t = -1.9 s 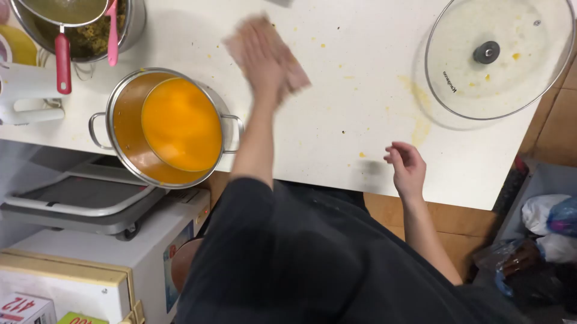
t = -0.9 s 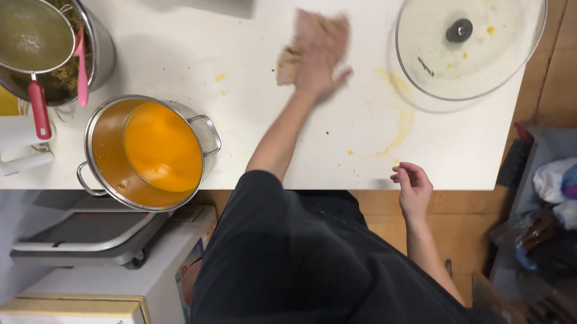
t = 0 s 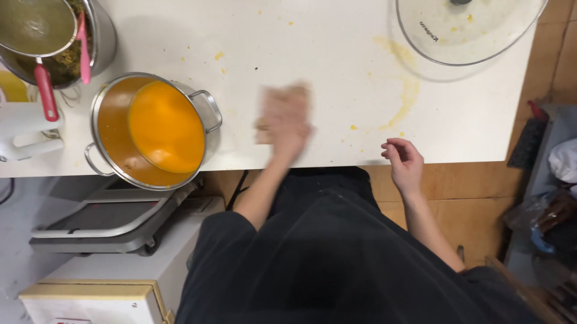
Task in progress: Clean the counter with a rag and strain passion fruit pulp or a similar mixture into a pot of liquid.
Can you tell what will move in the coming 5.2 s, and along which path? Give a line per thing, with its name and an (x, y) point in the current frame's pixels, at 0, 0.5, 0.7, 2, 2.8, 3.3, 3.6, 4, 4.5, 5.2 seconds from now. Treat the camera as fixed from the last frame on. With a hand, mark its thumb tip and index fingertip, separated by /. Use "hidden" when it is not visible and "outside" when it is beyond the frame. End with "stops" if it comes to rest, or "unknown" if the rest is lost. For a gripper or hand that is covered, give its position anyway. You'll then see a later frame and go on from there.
pink and green rag: (283, 111) (370, 134) (351, 135) (252, 117) (253, 109) stops
left hand: (310, 127)/(298, 97) (386, 154)/(395, 137) (362, 144)/(373, 142) (248, 122)/(248, 109) (294, 165)/(283, 141) (290, 166)/(280, 143) (278, 162)/(263, 142) (303, 172)/(290, 147) (314, 184)/(321, 164) (307, 186)/(315, 174)
right hand: (389, 144)/(388, 139) (393, 156)/(391, 152) (391, 149)/(389, 145) (332, 169)/(333, 165) (296, 161)/(301, 144) (333, 164)/(318, 162) (332, 165)/(319, 163) (339, 162)/(317, 162) (345, 164)/(307, 158) (333, 156)/(307, 148)

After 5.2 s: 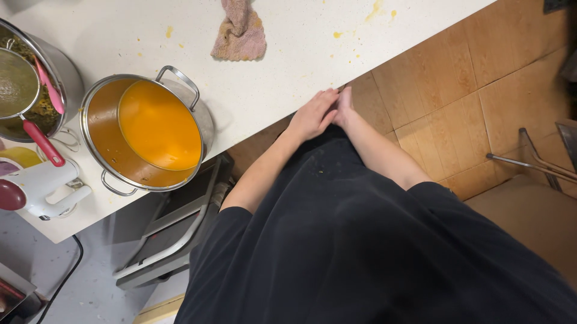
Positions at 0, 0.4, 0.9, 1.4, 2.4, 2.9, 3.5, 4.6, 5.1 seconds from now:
left hand: (334, 112)/(337, 95) (335, 120)/(342, 103) (330, 113)/(334, 104) (323, 106)/(318, 87) (321, 110)/(321, 90) (339, 112)/(344, 90) outside unknown
right hand: (351, 79)/(319, 85) (354, 78)/(318, 88) (345, 83)/(315, 95) (344, 83)/(316, 94) (340, 84)/(322, 95) (349, 76)/(341, 89) outside unknown

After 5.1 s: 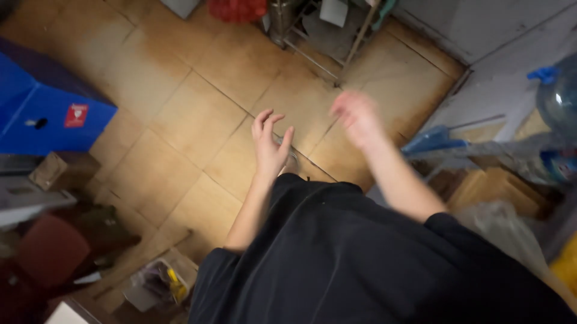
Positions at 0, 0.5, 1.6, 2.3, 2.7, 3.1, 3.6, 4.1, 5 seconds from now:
pink and green rag: (49, 311) (49, 311) (49, 311) (49, 311) (49, 311) (49, 311) (150, 88) (160, 111) (171, 78)
left hand: (291, 128)/(282, 117) (223, 158)/(216, 161) (218, 129)/(215, 133) (188, 158)/(189, 162) (152, 160)/(153, 164) (117, 157)/(119, 162) (129, 115)/(131, 115) (153, 113)/(159, 105) (129, 127)/(131, 128)
right hand: (351, 96)/(349, 93) outside (226, 62)/(228, 66) (196, 77)/(209, 87) (168, 71)/(176, 76) (165, 73)/(164, 72) (154, 78)/(157, 82) (158, 109)/(165, 111) (169, 82)/(172, 81)

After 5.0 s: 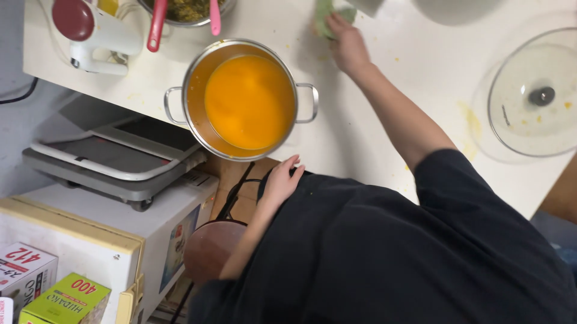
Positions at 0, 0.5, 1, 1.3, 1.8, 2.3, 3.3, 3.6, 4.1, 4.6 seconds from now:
pink and green rag: (330, 18) (339, 104) (338, 91) (290, 25) (397, 106) (351, 17) (369, 16) (476, 85) (503, 140) (492, 150)
left hand: (304, 167)/(299, 155) (287, 166)/(284, 158) (281, 161)/(278, 154) (283, 165)/(280, 156) (281, 164)/(279, 156) (282, 170)/(280, 165) (285, 173)/(283, 164) (310, 174)/(307, 161) (328, 178)/(326, 164) (346, 188)/(347, 174)
right hand: (330, 34)/(330, 22) (335, 129)/(330, 110) (321, 114)/(328, 91) (289, 69)/(285, 43) (364, 124)/(384, 107) (328, 42)/(338, 17) (344, 46)/(355, 21) (424, 100)/(451, 88) (462, 129)/(488, 135) (454, 148)/(464, 142)

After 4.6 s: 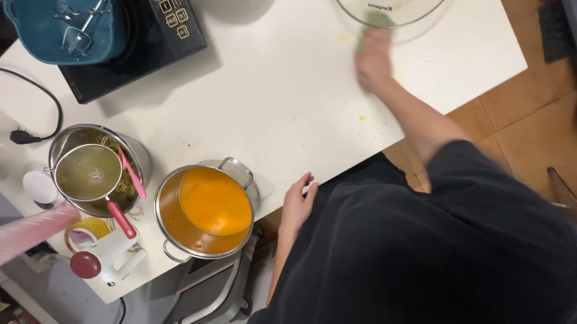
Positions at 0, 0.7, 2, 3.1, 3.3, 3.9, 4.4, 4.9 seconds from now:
pink and green rag: (376, 27) (342, 35) (379, 95) (475, 92) (448, 109) (453, 91) (368, 147) (327, 145)
left hand: (315, 183)/(309, 172) (328, 182)/(320, 171) (320, 185)/(311, 174) (329, 186)/(322, 169) (327, 185)/(319, 168) (325, 192)/(318, 171) (317, 189)/(311, 170) (321, 184)/(313, 165)
right hand: (357, 58)/(359, 44) (331, 71)/(345, 40) (360, 121)/(369, 99) (466, 94)/(489, 95) (433, 108)/(469, 106) (416, 93)/(447, 73) (363, 160)/(362, 138) (325, 166)/(323, 143)

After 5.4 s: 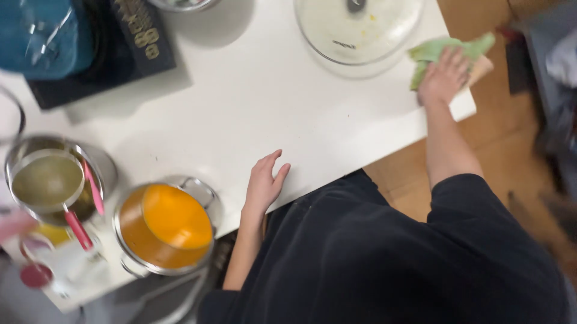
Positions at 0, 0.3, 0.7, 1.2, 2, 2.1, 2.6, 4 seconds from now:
pink and green rag: (449, 61) (322, 113) (257, 109) (343, 83) stops
steel pot of orange juice: (166, 227) (166, 227) (166, 227) (166, 227) (85, 262) (91, 257) (125, 231) (136, 217)
mesh strainer with red handle: (47, 182) (47, 182) (47, 182) (47, 182) (47, 182) (47, 182) (47, 182) outside
pink spatula: (94, 187) (94, 187) (94, 187) (94, 187) (94, 187) (94, 187) (94, 187) outside
left hand: (287, 165)/(279, 150) (293, 160)/(283, 151) (271, 184)/(252, 173) (134, 295)/(115, 306) (108, 256)/(121, 259) (110, 253)/(124, 256) (113, 242)/(127, 242) (51, 256)/(53, 250)
right hand: (426, 67)/(443, 50) (312, 134)/(303, 115) (259, 139)/(243, 125) (289, 136)/(280, 117) (161, 170)/(167, 181) (164, 169)/(169, 180) (191, 161)/(190, 170) (31, 212)/(27, 203)

